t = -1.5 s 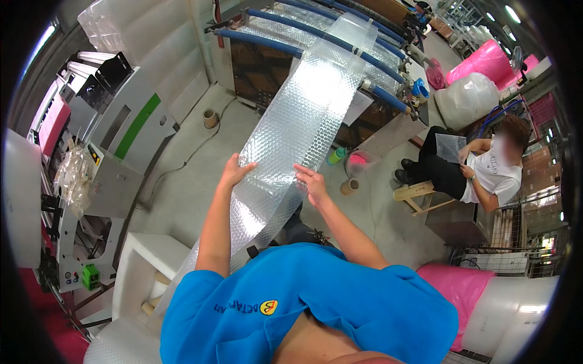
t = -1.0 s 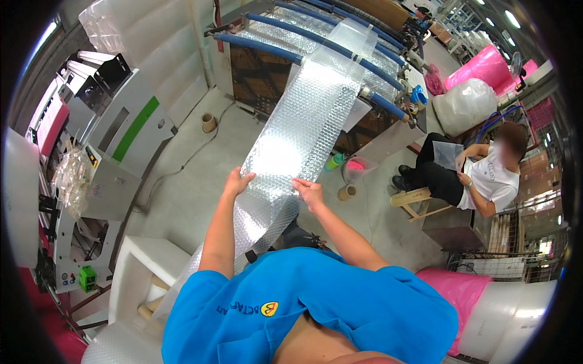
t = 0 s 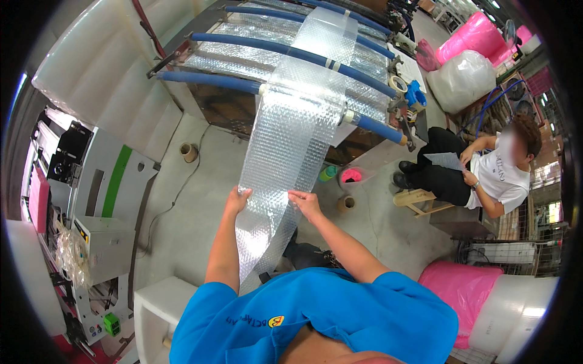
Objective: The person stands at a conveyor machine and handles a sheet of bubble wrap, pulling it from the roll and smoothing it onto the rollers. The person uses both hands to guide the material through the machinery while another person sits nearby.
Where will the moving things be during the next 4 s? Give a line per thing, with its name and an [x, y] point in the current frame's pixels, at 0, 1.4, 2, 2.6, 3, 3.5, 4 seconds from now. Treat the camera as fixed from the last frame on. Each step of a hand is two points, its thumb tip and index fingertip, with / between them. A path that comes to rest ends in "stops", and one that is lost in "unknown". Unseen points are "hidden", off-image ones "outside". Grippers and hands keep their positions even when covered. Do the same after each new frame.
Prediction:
long clear bubble wrap sheet: [289, 146] [266, 194] [268, 189] [277, 164] [285, 152] [284, 152] [273, 175]
left hand: [249, 191]/[242, 189] [214, 236]/[211, 236] [222, 229]/[218, 228] [227, 228]/[222, 232] [242, 181]/[237, 187] [254, 194]/[242, 191] [232, 233]/[221, 231]
right hand: [290, 197]/[289, 193] [279, 251]/[277, 248] [275, 245]/[276, 241] [271, 239]/[275, 238] [287, 194]/[290, 193] [292, 196]/[293, 193] [279, 231]/[279, 228]

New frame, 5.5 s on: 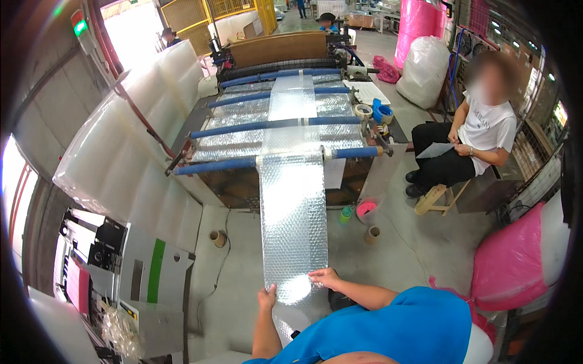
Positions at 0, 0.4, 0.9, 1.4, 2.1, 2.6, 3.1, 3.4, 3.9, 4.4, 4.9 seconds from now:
long clear bubble wrap sheet: [293, 207] [287, 186] [285, 183] [288, 197] [285, 235] [287, 223] [294, 207] [290, 198] [285, 193] [287, 221] [290, 234]
left hand: [274, 286]/[268, 290] [270, 245]/[267, 250] [268, 234]/[263, 244] [273, 267]/[265, 265] [256, 285]/[250, 285] [268, 288]/[260, 288] [277, 276]/[269, 279] [275, 248]/[266, 251] [265, 236]/[260, 240] [264, 280]/[251, 278] [256, 279]/[252, 280]
right hand: [311, 278]/[308, 275] [307, 236]/[304, 233] [307, 219]/[304, 210] [307, 256]/[302, 251] [300, 276]/[300, 273] [304, 268]/[305, 270] [305, 265]/[313, 266] [302, 233]/[310, 234] [298, 215]/[303, 216] [304, 271]/[305, 274] [306, 269]/[308, 268]

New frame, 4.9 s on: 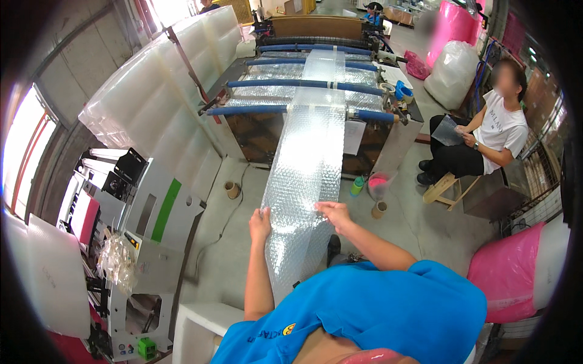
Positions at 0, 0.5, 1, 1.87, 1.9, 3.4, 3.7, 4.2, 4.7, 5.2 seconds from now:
long clear bubble wrap sheet: [307, 171] [312, 158] [313, 154] [311, 146] [312, 146] [306, 170] [310, 166] [309, 150] [308, 137] [305, 143]
left hand: [268, 210]/[263, 213] [277, 218]/[274, 224] [283, 224]/[279, 231] [287, 165]/[282, 174] [290, 170]/[282, 177] [277, 231]/[267, 229] [283, 235]/[272, 237] [287, 225]/[277, 230] [288, 179]/[283, 182] [287, 189]/[283, 195]
right hand: [317, 206]/[318, 207] [318, 216]/[322, 218] [319, 223]/[323, 225] [325, 155]/[327, 156] [326, 157]/[327, 157] [311, 225]/[315, 228] [313, 228]/[319, 231] [316, 216]/[320, 219] [324, 180]/[327, 173] [276, 220]/[269, 224]

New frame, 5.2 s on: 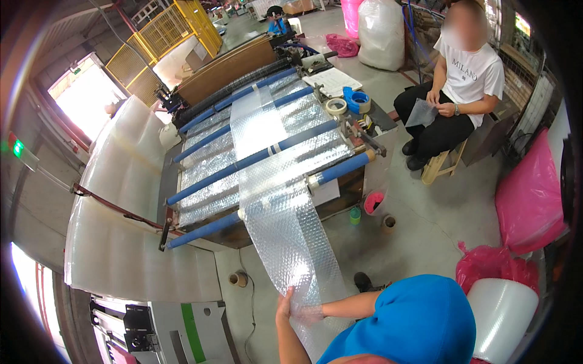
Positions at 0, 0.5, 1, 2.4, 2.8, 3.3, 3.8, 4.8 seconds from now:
long clear bubble wrap sheet: [281, 223] [290, 233] [295, 253] [285, 228] [284, 227] [287, 243] [300, 274] [289, 236]
left hand: [291, 289]/[289, 289] [299, 294]/[290, 295] [304, 314]/[291, 315] [276, 268]/[276, 273] [302, 293]/[295, 294] [304, 316]/[292, 314] [290, 333]/[285, 334] [294, 319]/[295, 322]
right hand: [296, 316]/[292, 318] [308, 302]/[303, 300] [331, 288]/[329, 289] [311, 252]/[314, 250] [318, 275]/[323, 272] [322, 303]/[326, 300] [325, 300]/[329, 298] [327, 294]/[331, 292]

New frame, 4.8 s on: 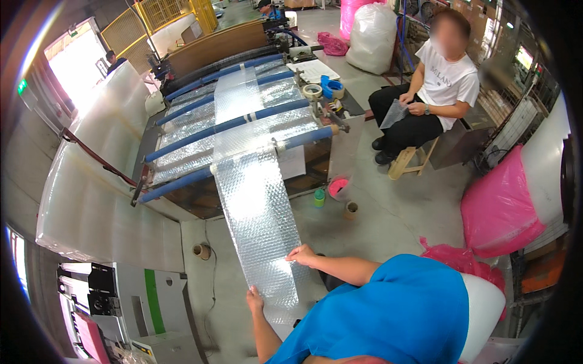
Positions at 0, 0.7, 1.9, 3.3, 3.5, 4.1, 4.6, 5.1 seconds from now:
long clear bubble wrap sheet: [254, 200] [251, 189] [254, 219] [256, 187] [254, 184] [249, 197] [263, 230] [261, 229]
left hand: [252, 285]/[253, 289] [234, 226]/[237, 236] [236, 274]/[237, 277] [243, 234]/[244, 240] [235, 215]/[239, 222] [243, 241]/[237, 244] [266, 277]/[253, 279] [257, 282]/[246, 282]
right hand: [286, 259]/[289, 258] [266, 193]/[269, 192] [282, 266]/[284, 263] [282, 225]/[286, 223] [275, 204]/[279, 202] [274, 234]/[271, 224] [290, 264]/[290, 260] [292, 267]/[291, 264]

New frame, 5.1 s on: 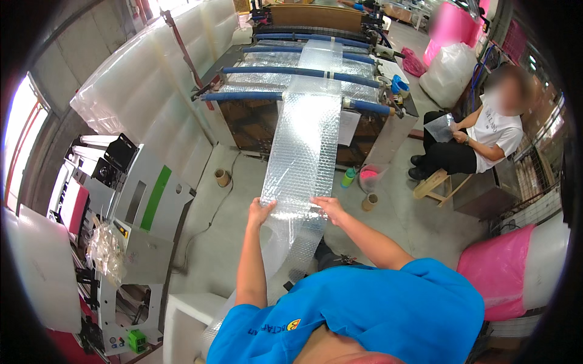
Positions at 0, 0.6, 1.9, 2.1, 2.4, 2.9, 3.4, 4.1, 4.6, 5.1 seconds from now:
long clear bubble wrap sheet: [302, 157] [306, 150] [306, 136] [307, 143] [304, 152] [301, 154] [305, 153] [307, 136] [307, 134] [305, 142]
left hand: [274, 202]/[263, 200] [279, 213]/[271, 217] [283, 176]/[278, 182] [286, 187]/[278, 190] [286, 197]/[276, 197] [270, 207]/[259, 209] [271, 210]/[263, 215] [278, 187]/[272, 192] [279, 160]/[277, 170] [277, 197]/[267, 200]
right hand: [313, 199]/[312, 200] [313, 211]/[315, 213] [307, 180]/[311, 180] [309, 181]/[315, 182] [311, 175]/[317, 178] [306, 200]/[312, 200] [308, 204]/[315, 205] [314, 175]/[319, 176] [319, 143]/[324, 144] [311, 192]/[312, 189]

